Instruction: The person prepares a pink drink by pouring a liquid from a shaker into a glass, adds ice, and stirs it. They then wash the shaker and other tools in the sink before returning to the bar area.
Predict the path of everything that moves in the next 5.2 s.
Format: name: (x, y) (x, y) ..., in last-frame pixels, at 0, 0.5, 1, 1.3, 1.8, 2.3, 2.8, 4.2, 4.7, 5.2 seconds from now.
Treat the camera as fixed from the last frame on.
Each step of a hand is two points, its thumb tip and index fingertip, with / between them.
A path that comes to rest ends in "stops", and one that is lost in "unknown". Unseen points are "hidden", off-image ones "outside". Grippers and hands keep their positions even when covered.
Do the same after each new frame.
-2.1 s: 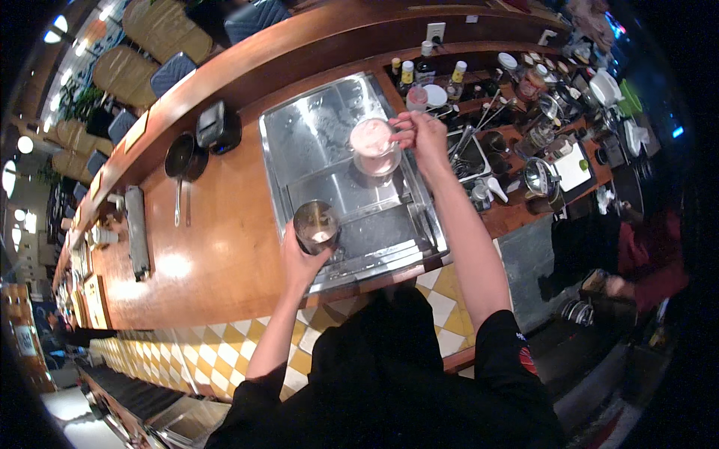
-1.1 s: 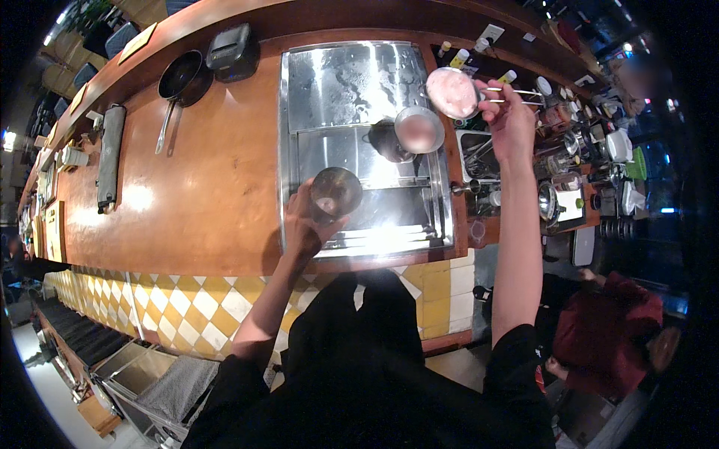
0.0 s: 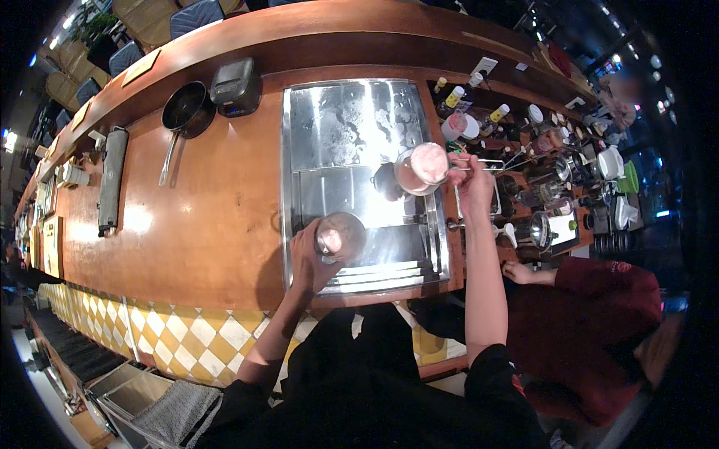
steel cocktail shaker tin: (338, 238) (336, 251) (333, 243) (333, 241) (334, 243) (344, 215) (394, 142) (425, 128) (437, 127) (439, 132)
fine mesh strainer: (430, 163) (425, 169) (418, 170) (417, 168) (417, 171) (415, 166) (411, 170) (417, 171) (414, 173) (416, 177)
left hand: (345, 259)/(323, 218) (341, 252)/(318, 220) (346, 253)/(330, 220) (348, 252)/(331, 220) (351, 253)/(338, 228) (353, 233)/(332, 194) (368, 145)/(410, 122) (409, 125)/(450, 133) (421, 131)/(461, 143) (421, 137)/(464, 157)
right hand: (476, 155)/(462, 154) (469, 160)/(455, 160) (464, 163)/(450, 162) (464, 163)/(449, 162) (464, 165)/(450, 162) (463, 163)/(448, 162) (452, 160)/(438, 160) (456, 154)/(441, 154) stops

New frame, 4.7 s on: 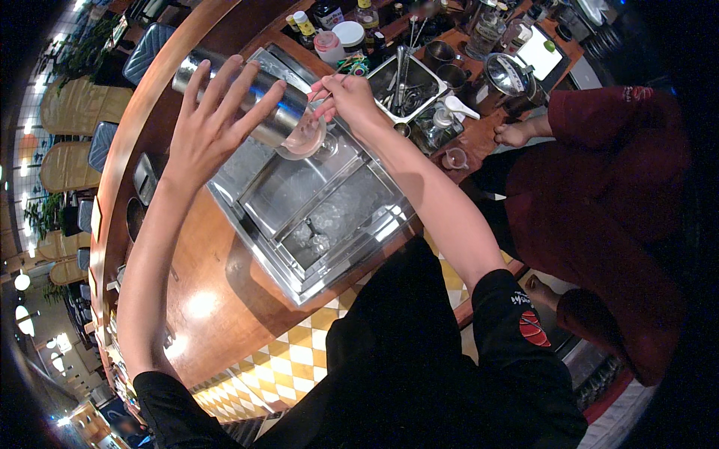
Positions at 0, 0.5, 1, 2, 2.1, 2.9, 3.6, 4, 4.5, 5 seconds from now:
steel cocktail shaker tin: (245, 97) (247, 100) (240, 101) (271, 263) (281, 266) (292, 261) (300, 261) stops
fine mesh strainer: (306, 131) (310, 134) (307, 131) (314, 103) (317, 103) (321, 78) (318, 77) (317, 81) (318, 91) (307, 72)
left hand: (239, 113)/(282, 82) (242, 118)/(292, 94) (230, 116)/(271, 81) (306, 265)/(269, 259) (312, 267)/(274, 261) (319, 257)/(278, 268) (322, 260)/(281, 265) (322, 259)/(281, 263) (324, 257)/(286, 261) (324, 257)/(287, 263)
right hand: (325, 77)/(313, 91) (326, 75)/(314, 89) (328, 76)/(317, 89) (343, 57)/(331, 66) (344, 60)/(332, 68) (345, 47)/(334, 52) (347, 46)/(336, 52) (347, 47)/(335, 55) (349, 53)/(337, 61) (342, 38)/(328, 45)

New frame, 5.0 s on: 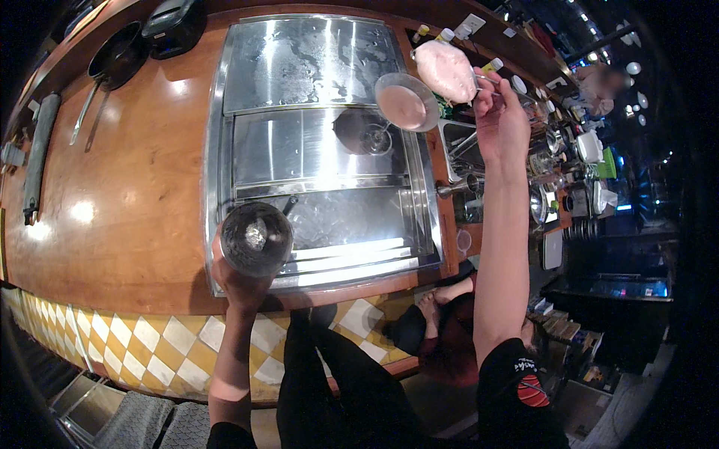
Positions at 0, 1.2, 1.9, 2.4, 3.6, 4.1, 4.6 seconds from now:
steel cocktail shaker tin: (256, 239) (262, 239) (332, 206) (379, 146) outside (140, 363) (122, 240)
fine mesh strainer: (447, 72) (427, 96) (425, 97) (442, 77) hidden (115, 428) (86, 232)
left hand: (282, 253)/(235, 229) (280, 255)/(236, 223) (333, 234)/(297, 186) (371, 196)/(332, 137) (383, 420)/(348, 375) (210, 322)/(172, 264) (177, 243)/(143, 208)
right hand: (505, 82)/(487, 74) (483, 97)/(467, 92) (483, 99)/(467, 94) (501, 85)/(482, 79) (475, 406)/(470, 346) (357, 404)/(375, 384) (381, 157)/(407, 151)

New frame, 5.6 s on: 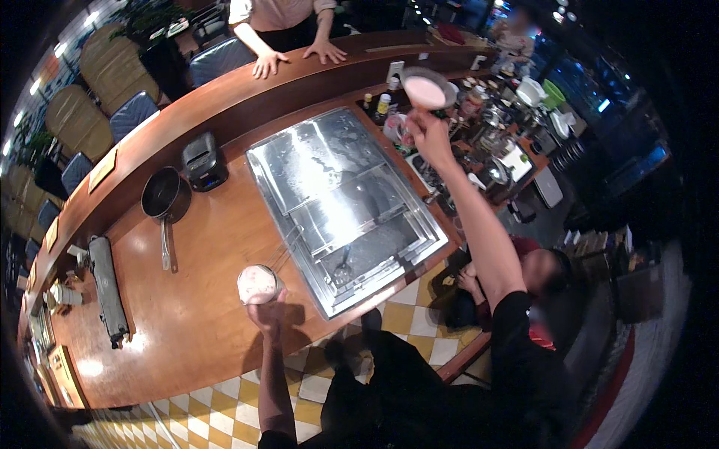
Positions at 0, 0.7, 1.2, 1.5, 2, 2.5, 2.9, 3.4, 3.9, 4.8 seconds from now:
martini glass: (426, 93) outside outside outside (511, 7) (454, 73) (386, 161) (384, 184) (382, 182) (391, 170)
left hand: (282, 292)/(255, 285) (288, 284)/(258, 277) (287, 288)/(257, 282) (287, 288)/(257, 282) (292, 317)/(254, 304) (299, 384)/(288, 377) (294, 414)/(278, 408) (304, 435)/(306, 433) (321, 430)/(310, 429) (262, 352)/(260, 350)
right hand: (409, 121)/(407, 116) (501, 27)/(497, 26) (506, 31)/(501, 32) (501, 32)/(496, 31) (494, 43)/(489, 41) (432, 109)/(432, 109) (380, 182)/(378, 172) (378, 202)/(375, 196) (375, 200)/(375, 198) (389, 330)/(392, 325)

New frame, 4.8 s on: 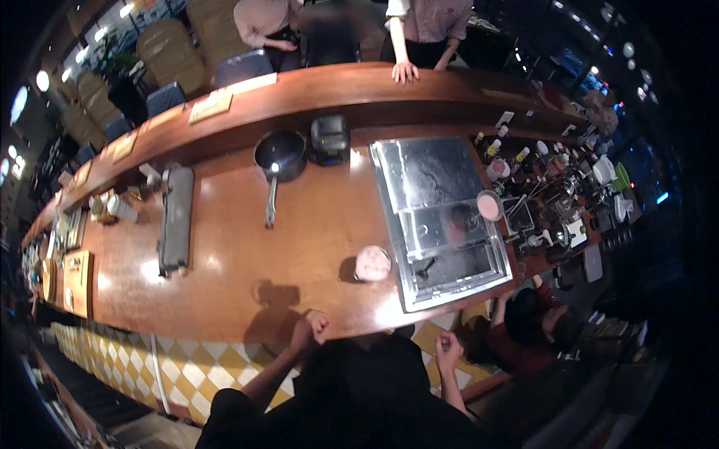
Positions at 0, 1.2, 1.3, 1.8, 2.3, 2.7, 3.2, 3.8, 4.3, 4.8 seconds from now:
martini glass: (489, 207) (478, 217) (479, 215) (487, 207) stops
left hand: (327, 326)/(325, 324) (324, 321)/(319, 315) (323, 321)/(317, 314) (328, 310)/(321, 306) (336, 306)/(328, 302) (332, 306)/(326, 304) (328, 310)/(322, 309) (326, 311)/(320, 309) (326, 312)/(320, 310) (329, 311)/(326, 310)
right hand: (441, 339)/(445, 336) (458, 231)/(473, 225) (457, 230)/(472, 224) (454, 294)/(466, 292) (429, 363)/(436, 361) (427, 366)/(434, 364) (428, 375)/(434, 374) (434, 367)/(440, 366) (424, 381)/(430, 381) (411, 392)/(418, 392)

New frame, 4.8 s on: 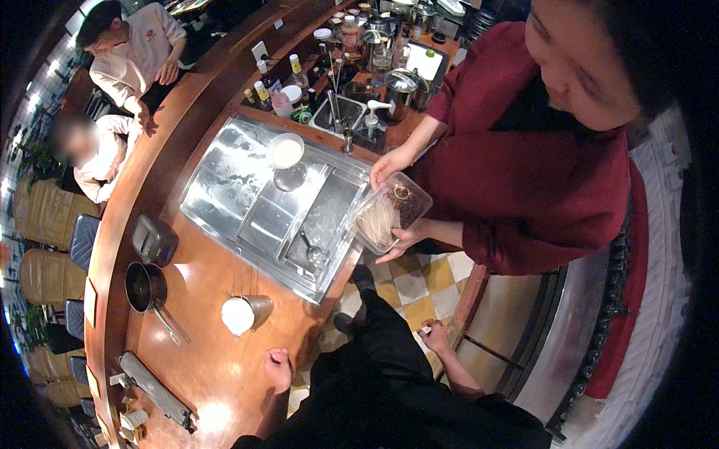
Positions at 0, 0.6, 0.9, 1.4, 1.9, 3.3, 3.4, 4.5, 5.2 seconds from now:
left hand: (284, 350)/(281, 352) (336, 330)/(328, 328) (328, 328)/(321, 324) (328, 324)/(321, 317) (317, 341)/(309, 338) (296, 354)/(253, 346) (295, 355)/(252, 347) (306, 356)/(261, 341) (305, 359)/(259, 345)
right hand: (419, 332)/(425, 324) (380, 326)/(381, 312) (390, 323)/(393, 310) (389, 321)/(391, 308) (376, 330)/(376, 320) (392, 392)/(393, 382) (399, 394)/(400, 384) (348, 369)/(348, 355) (355, 341)/(355, 328)

